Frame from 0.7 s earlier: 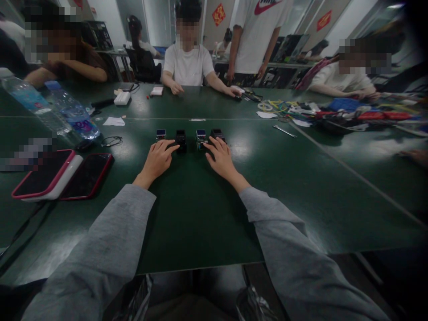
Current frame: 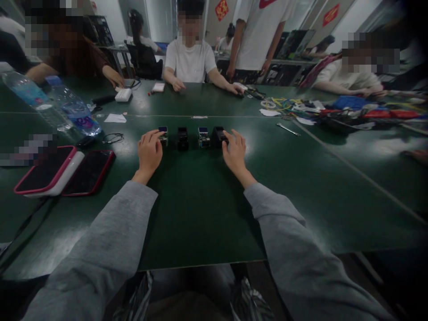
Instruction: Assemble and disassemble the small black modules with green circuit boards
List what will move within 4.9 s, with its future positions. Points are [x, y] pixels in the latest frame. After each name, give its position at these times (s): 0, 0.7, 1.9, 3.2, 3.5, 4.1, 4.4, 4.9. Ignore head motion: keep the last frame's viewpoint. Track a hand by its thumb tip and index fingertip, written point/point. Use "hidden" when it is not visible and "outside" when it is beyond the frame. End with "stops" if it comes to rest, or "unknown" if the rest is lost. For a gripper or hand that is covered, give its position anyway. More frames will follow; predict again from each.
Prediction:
black plastic module case: [219, 136] [220, 138] [219, 139] [385, 205] [384, 210] stops
left hand: [157, 142]/[163, 133] [151, 150]/[153, 143] stops
right hand: [224, 143]/[223, 132] [223, 145]/[223, 137] [220, 145]/[227, 134] [369, 201]/[420, 180] [246, 164]/[255, 145] [209, 150]/[211, 143] [213, 145]/[211, 144] [209, 148]/[211, 142]

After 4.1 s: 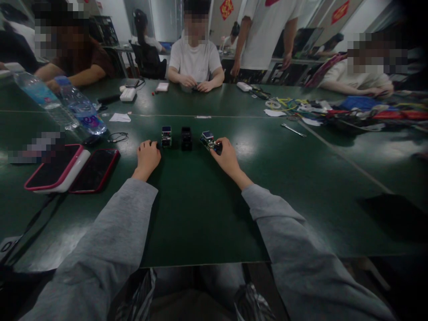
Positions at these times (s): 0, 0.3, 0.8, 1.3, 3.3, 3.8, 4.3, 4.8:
black plastic module case: [391, 212] [391, 212] [391, 212] [391, 212] hidden [230, 169] [172, 180] [172, 180]
green circuit board with small screen: [209, 140] [210, 142] [213, 144] [214, 144] hidden [230, 164] [171, 178] [171, 178]
left hand: [157, 149]/[157, 143] [156, 149]/[157, 143] [156, 149]/[157, 143] [157, 149]/[157, 143] [157, 149]/[157, 143] [157, 149]/[157, 143] [157, 149]/[157, 143] [161, 148]/[164, 137]
right hand: [212, 150]/[215, 143] [217, 145]/[215, 144] [213, 148]/[215, 142] [223, 140]/[220, 143] unknown

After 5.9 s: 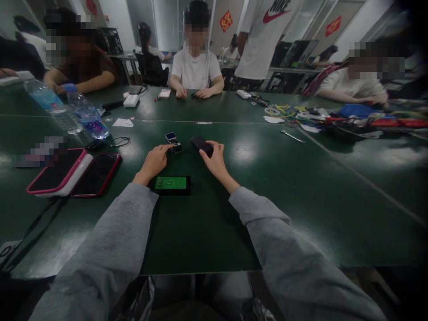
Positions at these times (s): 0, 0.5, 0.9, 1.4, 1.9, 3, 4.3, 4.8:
black plastic module case: [202, 145] [202, 145] [205, 147] [262, 170] [377, 216] stops
green circuit board with small screen: [173, 144] [177, 144] [177, 145] [177, 145] [177, 145] [195, 151] [252, 189] [297, 187]
right hand: [202, 152]/[207, 143] [211, 145]/[211, 146] [207, 153]/[211, 138] unknown

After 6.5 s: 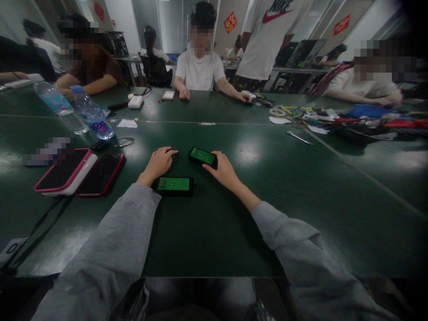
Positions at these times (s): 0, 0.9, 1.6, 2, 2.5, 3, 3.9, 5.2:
black plastic module case: [203, 158] [199, 163] [205, 156] [216, 150] [216, 151] [236, 135] [234, 149] [228, 147]
left hand: [171, 156]/[177, 151] [189, 162]/[189, 152] [186, 158]/[187, 148] [186, 157]/[187, 151] stops
right hand: [204, 165]/[209, 154] [202, 170]/[204, 156] [209, 164]/[212, 153] [215, 160]/[216, 148] [212, 160]/[216, 147] [229, 149]/[236, 132] [235, 149]/[235, 142] [230, 151]/[232, 141]

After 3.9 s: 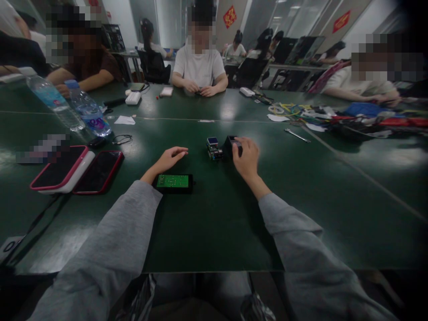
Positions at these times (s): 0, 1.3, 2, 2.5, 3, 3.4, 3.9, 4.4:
black plastic module case: [175, 184] [175, 184] [180, 171] [183, 167] [188, 167] [180, 153] [185, 149] [184, 146]
green circuit board with small screen: [173, 181] [173, 181] [179, 168] hidden hidden hidden hidden hidden
left hand: [185, 154]/[188, 149] [185, 153]/[188, 150] [178, 146]/[182, 143] [175, 144]/[179, 141] [175, 143]/[178, 141] [164, 143]/[166, 139] [175, 145]/[179, 141] [196, 158]/[188, 142]
right hand: [234, 146]/[234, 140] [230, 148]/[231, 138] [186, 179]/[177, 170] [192, 168]/[192, 164] [190, 177]/[189, 162] [182, 157]/[184, 148] [187, 149]/[191, 143] [199, 171]/[200, 158]

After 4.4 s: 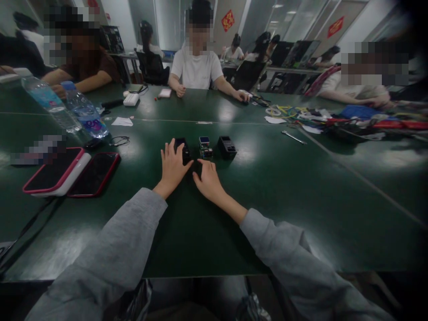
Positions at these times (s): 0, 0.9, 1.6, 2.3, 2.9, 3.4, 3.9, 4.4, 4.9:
black plastic module case: [181, 148] [162, 137] [161, 143] stops
left hand: [193, 160]/[186, 144] [172, 151]/[163, 134] [177, 158]/[184, 149] [178, 158]/[185, 152] [168, 152]/[168, 144] [167, 152]/[167, 143] [167, 150]/[168, 143] [149, 149]/[152, 141] [156, 147]/[156, 140]
right hand: [196, 173]/[197, 160] [192, 176]/[191, 164] [198, 168]/[196, 155] [202, 161]/[202, 146] [223, 153]/[225, 143] stops

